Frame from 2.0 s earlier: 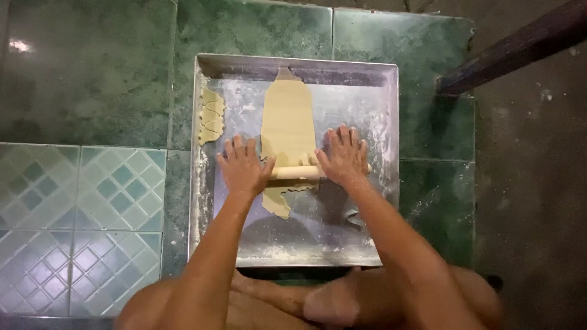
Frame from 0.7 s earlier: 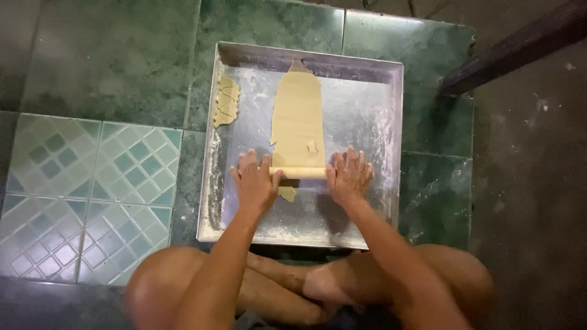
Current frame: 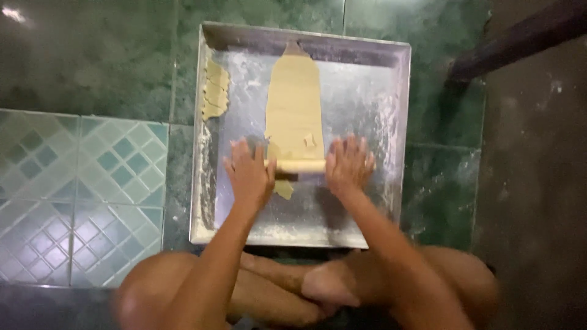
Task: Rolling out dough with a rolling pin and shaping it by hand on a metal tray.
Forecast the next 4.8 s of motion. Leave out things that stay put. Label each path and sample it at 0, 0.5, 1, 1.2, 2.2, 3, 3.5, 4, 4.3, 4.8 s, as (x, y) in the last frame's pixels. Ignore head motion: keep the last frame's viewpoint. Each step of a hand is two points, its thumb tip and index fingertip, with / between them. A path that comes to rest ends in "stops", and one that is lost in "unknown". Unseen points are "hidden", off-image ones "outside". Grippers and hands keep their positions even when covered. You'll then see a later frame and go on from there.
wooden rolling pin: (300, 166) (300, 151) (301, 152) (300, 155) (300, 160) (302, 144) (299, 136) (299, 139) (300, 145) (298, 127)
left hand: (274, 162)/(260, 145) (270, 131)/(252, 113) (274, 137)/(253, 116) (274, 137)/(255, 116) (275, 157)/(260, 140) (276, 117)/(254, 99) (276, 114)/(252, 94) (272, 132)/(258, 113) (272, 127)/(256, 107) (270, 107)/(251, 84)
right hand: (332, 156)/(337, 140) (324, 123)/(337, 104) (324, 123)/(336, 105) (326, 131)/(339, 114) (326, 155)/(335, 139) (323, 112)/(336, 95) (322, 106)/(337, 90) (325, 121)/(336, 106) (323, 112)/(336, 96) (322, 97)/(334, 78)

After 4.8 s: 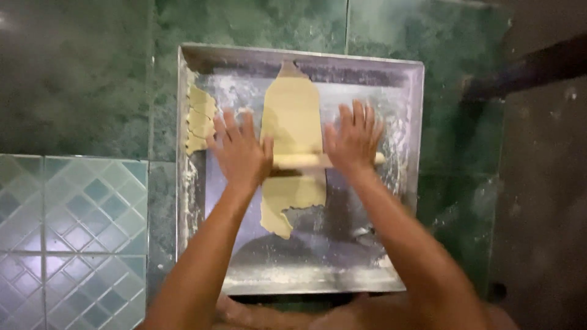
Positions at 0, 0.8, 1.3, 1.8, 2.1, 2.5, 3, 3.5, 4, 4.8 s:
wooden rolling pin: (301, 161) (300, 163) (305, 196) (307, 182) (307, 169) (307, 162) (304, 161) (306, 159) (305, 155) (327, 176)
left hand: (268, 138)/(247, 113) (265, 133)/(248, 112) (276, 205)/(257, 187) (279, 175)/(260, 158) (273, 144)/(257, 125) (270, 129)/(251, 112) (288, 151)/(273, 128) (283, 142)/(272, 119) (282, 136)/(271, 118) (292, 187)/(286, 168)
right hand: (328, 126)/(342, 106) (331, 125)/(343, 110) (333, 192)/(343, 177) (334, 163)/(346, 148) (330, 135)/(342, 123) (323, 150)/(329, 131) (321, 145)/(330, 123) (323, 138)/(334, 115) (324, 132)/(334, 111) (346, 186)/(355, 171)

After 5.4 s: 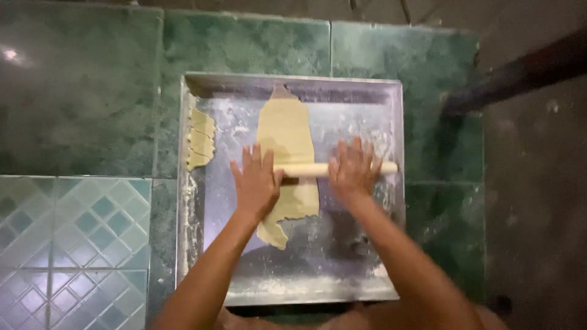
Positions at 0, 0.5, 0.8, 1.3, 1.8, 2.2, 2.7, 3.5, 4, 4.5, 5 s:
wooden rolling pin: (321, 170) (320, 176) (319, 183) (321, 190) (321, 185) (318, 187) (324, 188) (324, 185) (323, 182) (324, 179) (324, 175)
left hand: (280, 173)/(269, 153) (281, 170)/(269, 154) (283, 203)/(270, 181) (285, 211)/(269, 190) (286, 205)/(269, 186) (285, 207)/(269, 187) (286, 208)/(271, 189) (286, 205)/(271, 187) (273, 177)/(268, 166) (266, 160)/(259, 138) (267, 154)/(263, 132)
right hand: (333, 161)/(342, 144) (332, 162)/(339, 148) (331, 192)/(340, 174) (351, 127)/(364, 122) (377, 106)/(393, 101) (385, 101)/(383, 98) (313, 176)/(317, 177) (311, 160)/(328, 151) (330, 179)/(333, 159) (331, 162)/(338, 142) (328, 153)/(344, 129)

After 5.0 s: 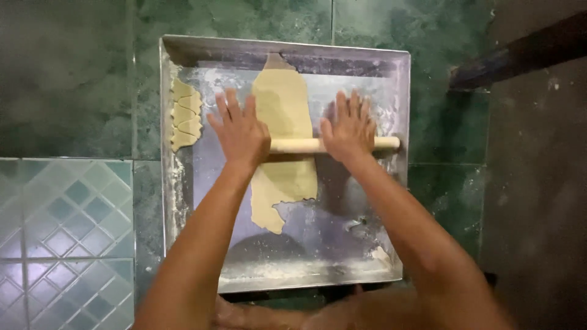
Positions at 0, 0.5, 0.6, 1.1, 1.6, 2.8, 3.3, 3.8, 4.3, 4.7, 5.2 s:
wooden rolling pin: (317, 146) (314, 160) (313, 164) (312, 180) (318, 188) (311, 177) (319, 196) (321, 197) (321, 197) (321, 197) (314, 206)
left hand: (256, 123)/(251, 97) (266, 158)/(256, 140) (267, 169)/(256, 150) (270, 179)/(258, 173) (263, 173)/(256, 148) (261, 165)/(247, 143) (269, 218)/(254, 193) (297, 252)/(284, 244) (300, 253)/(285, 245) (301, 274)/(284, 267) (297, 272)/(285, 268)
right hand: (323, 122)/(340, 95) (327, 156)/(336, 136) (328, 166)/(339, 145) (328, 168)/(336, 173) (333, 168)/(345, 148) (325, 162)/(334, 142) (337, 210)/(351, 192) (325, 237)/(332, 229) (319, 264)/(323, 254) (350, 268)/(356, 253) (343, 203)/(345, 191)

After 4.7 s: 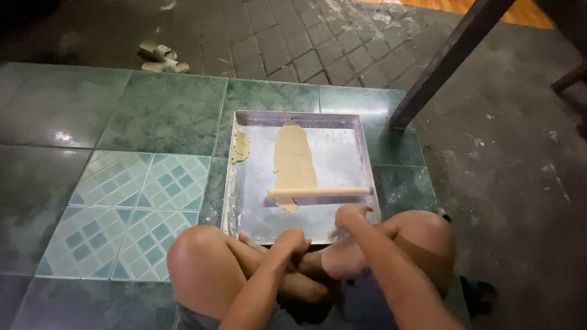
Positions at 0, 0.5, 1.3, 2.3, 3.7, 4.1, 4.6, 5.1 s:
wooden rolling pin: (319, 192) (316, 198) (298, 195) (297, 188) (292, 192) (294, 197) stops
left hand: (310, 242)/(297, 245) (306, 235)/(298, 237) (274, 188)/(261, 183) (273, 183)/(265, 172) (261, 173)/(258, 161) (265, 188)/(255, 174) (265, 191)/(256, 178) (266, 182)/(257, 170)
right hand: (342, 227)/(347, 224) (337, 200)/(337, 192) (309, 195)/(316, 187) (309, 175)/(316, 170) (308, 182)/(315, 169) (312, 190)/(319, 182) (313, 195)/(322, 185) (311, 184)/(319, 172)

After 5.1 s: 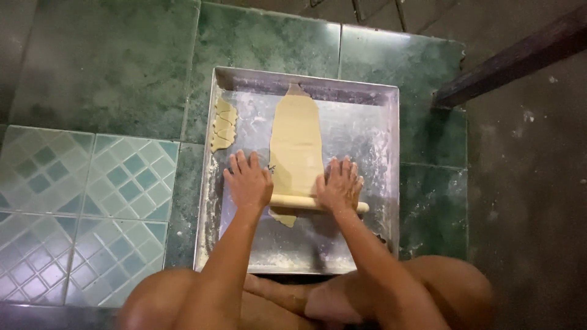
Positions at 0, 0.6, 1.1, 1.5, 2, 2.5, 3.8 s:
wooden rolling pin: (298, 203) (301, 203) (302, 202) (303, 194) (307, 200) (305, 185) (305, 196)
left hand: (265, 171)/(253, 154) (267, 184)/(255, 169) (268, 180)/(255, 164) (272, 156)/(255, 143) (276, 172)/(257, 160) (281, 179)/(267, 165) (280, 198)/(266, 182)
right hand: (323, 176)/(334, 160) (324, 194)/(335, 179) (324, 190)/(336, 175) (324, 164)/(337, 151) (325, 176)/(336, 164) (315, 182)/(325, 166) (317, 204)/(327, 184)

